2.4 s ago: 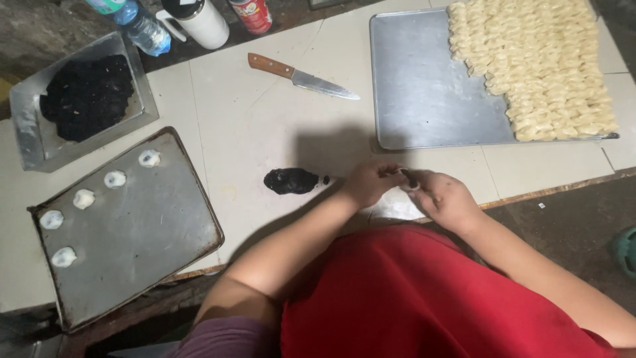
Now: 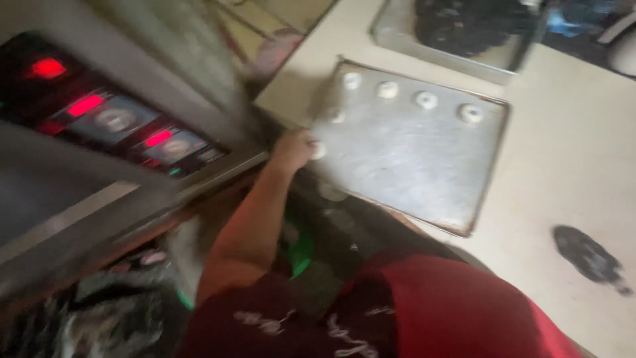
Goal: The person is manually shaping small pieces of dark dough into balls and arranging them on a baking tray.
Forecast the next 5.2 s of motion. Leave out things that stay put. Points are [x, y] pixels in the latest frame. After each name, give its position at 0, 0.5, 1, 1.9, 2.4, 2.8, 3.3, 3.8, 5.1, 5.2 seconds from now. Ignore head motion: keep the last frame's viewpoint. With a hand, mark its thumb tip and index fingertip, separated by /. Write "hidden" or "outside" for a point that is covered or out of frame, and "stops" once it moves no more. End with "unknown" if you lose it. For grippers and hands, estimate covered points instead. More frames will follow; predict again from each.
small dark dough ball: hidden hidden [626, 282] outside outside outside outside outside outside outside
left hand: [316, 147]/[310, 139] [411, 184]/[422, 160] [440, 188]/[452, 171] [563, 264]/[581, 258] [624, 282]/[622, 280] [626, 277]/[618, 267] [584, 245]/[590, 243] [614, 272]/[617, 259] outside outside

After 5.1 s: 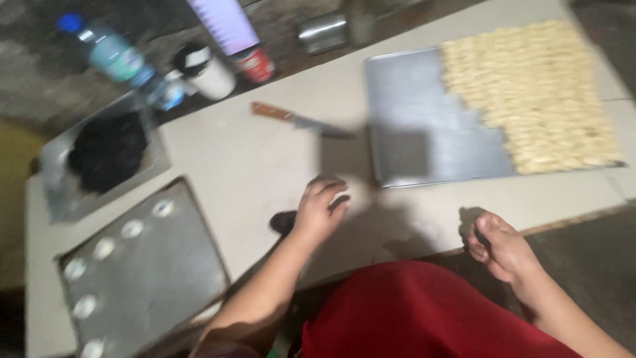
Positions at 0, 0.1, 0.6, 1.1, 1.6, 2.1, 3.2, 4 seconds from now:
pale dough piece: hidden hidden hidden [494, 131] [415, 200] hidden [395, 224] [391, 220]
small dark dough ball: [482, 237] [505, 249] [553, 319] [523, 297] [492, 273] [460, 249] [401, 228] hidden
left hand: [350, 201]/[348, 189] [385, 185]/[383, 181] [485, 127]/[484, 132] [487, 141]/[492, 126] [413, 199]/[410, 193] [423, 208]/[415, 175] [395, 222]/[397, 206] [392, 215]/[392, 205]
right hand: [479, 219]/[478, 232] [502, 231]/[505, 245] [555, 295]/[554, 306] [507, 252]/[506, 252] [559, 317]/[557, 323] [452, 263]/[446, 234] [395, 232]/[392, 206] [393, 229]/[394, 216]

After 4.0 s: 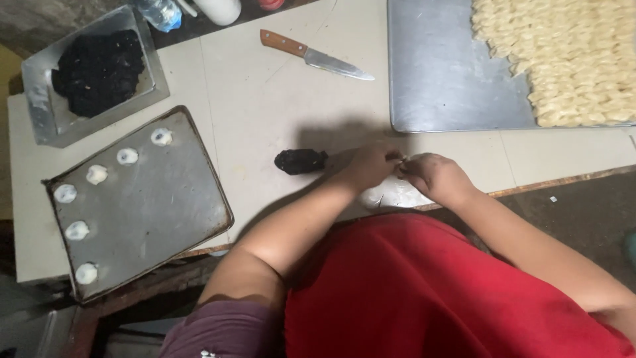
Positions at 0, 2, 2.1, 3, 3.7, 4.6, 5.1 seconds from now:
pale dough piece: [402, 165] [138, 196] [140, 196] [115, 216] stops
small dark dough ball: hidden hidden hidden [349, 151] hidden [385, 175] [370, 153]
left hand: [404, 162]/[403, 154] [139, 195]/[136, 190] [136, 191]/[129, 182] [184, 209]/[178, 194] [242, 197]/[241, 183] [342, 158]/[347, 157] [326, 163]/[330, 159]

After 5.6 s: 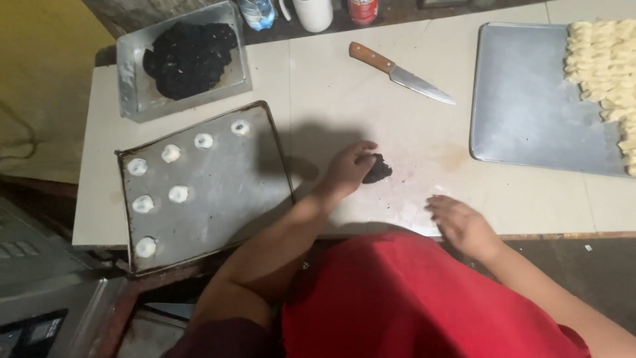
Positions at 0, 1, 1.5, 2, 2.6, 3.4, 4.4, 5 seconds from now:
pale dough piece: hidden hidden hidden hidden [573, 167] [472, 194] [512, 198] [475, 198]
small dark dough ball: hidden hidden [474, 196] [560, 280] [581, 315] [484, 204] [507, 200] hidden
left hand: [374, 157]/[376, 148] [380, 163]/[379, 160] [387, 170]/[383, 155] [510, 159]/[514, 152] [552, 172]/[541, 167] [467, 192]/[463, 190] [508, 199]/[508, 185] [466, 200]/[468, 196]
right hand: [435, 216]/[427, 206] [398, 167]/[402, 150] [487, 174]/[464, 184] [555, 266]/[553, 263] [581, 296]/[581, 299] [479, 217]/[486, 195] [504, 208]/[510, 188] [472, 209]/[474, 197]

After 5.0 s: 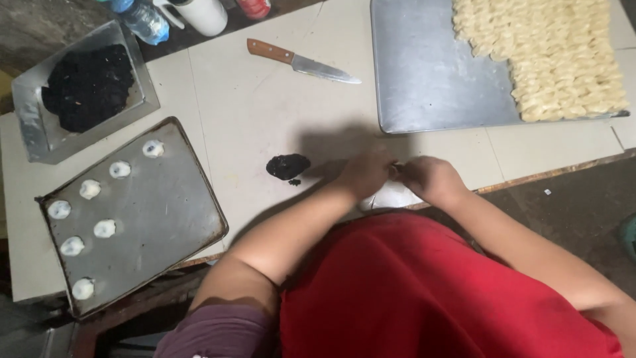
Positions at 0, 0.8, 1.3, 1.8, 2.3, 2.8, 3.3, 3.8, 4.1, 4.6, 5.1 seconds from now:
pale dough piece: [396, 169] [410, 182] [229, 194] [140, 209] [130, 211] stops
small dark dough ball: hidden hidden hidden hidden hidden [333, 156] [339, 172] [313, 156] [316, 165] [325, 163] hidden
left hand: [395, 171]/[399, 167] [403, 188]/[414, 178] [253, 188]/[242, 173] [158, 196]/[154, 191] [157, 210]/[145, 185] [181, 211]/[180, 185] [236, 201]/[238, 179] [304, 182]/[307, 170] [286, 186]/[290, 181] [283, 190]/[283, 181] [283, 185]/[284, 173]
right hand: [399, 179]/[402, 167] [422, 156]/[420, 139] [454, 133]/[448, 131] [371, 155]/[375, 149] [307, 176]/[308, 146] [328, 164]/[328, 147] [338, 179]/[336, 166] [315, 154]/[314, 146] [317, 177]/[315, 159] [323, 173]/[320, 155] [299, 195]/[297, 181]

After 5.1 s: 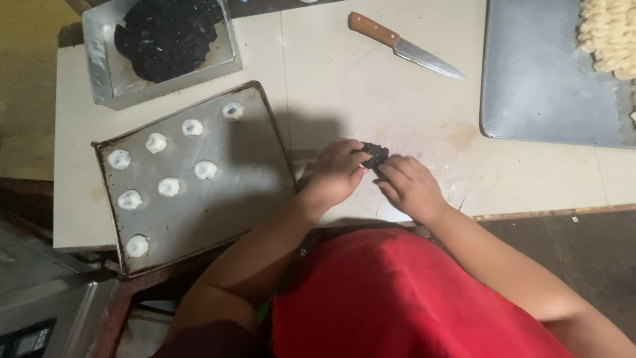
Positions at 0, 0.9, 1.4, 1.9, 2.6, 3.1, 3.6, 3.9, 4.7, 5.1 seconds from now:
pale dough piece: hidden hidden hidden hidden [588, 65] [454, 178] [454, 171] [467, 180] [499, 168] [478, 175]
small dark dough ball: hidden hidden [466, 187] [533, 192] hidden hidden [477, 172] [480, 171] [491, 167] [476, 170]
left hand: [362, 169]/[366, 157] [339, 182]/[337, 166] [352, 179]/[353, 164] [436, 167]/[440, 153] [571, 82]/[576, 80] [463, 179]/[457, 162] [453, 168]/[450, 166] [467, 185]/[467, 168] [503, 181]/[498, 155] [475, 171]/[473, 162]
right hand: [380, 182]/[380, 167] [417, 165]/[426, 146] [464, 183]/[458, 178] [557, 167]/[530, 177] [599, 285]/[598, 283] [572, 232]/[574, 228] [479, 188]/[484, 170] [463, 194]/[462, 168] [493, 182]/[501, 160] [479, 187]/[485, 164]

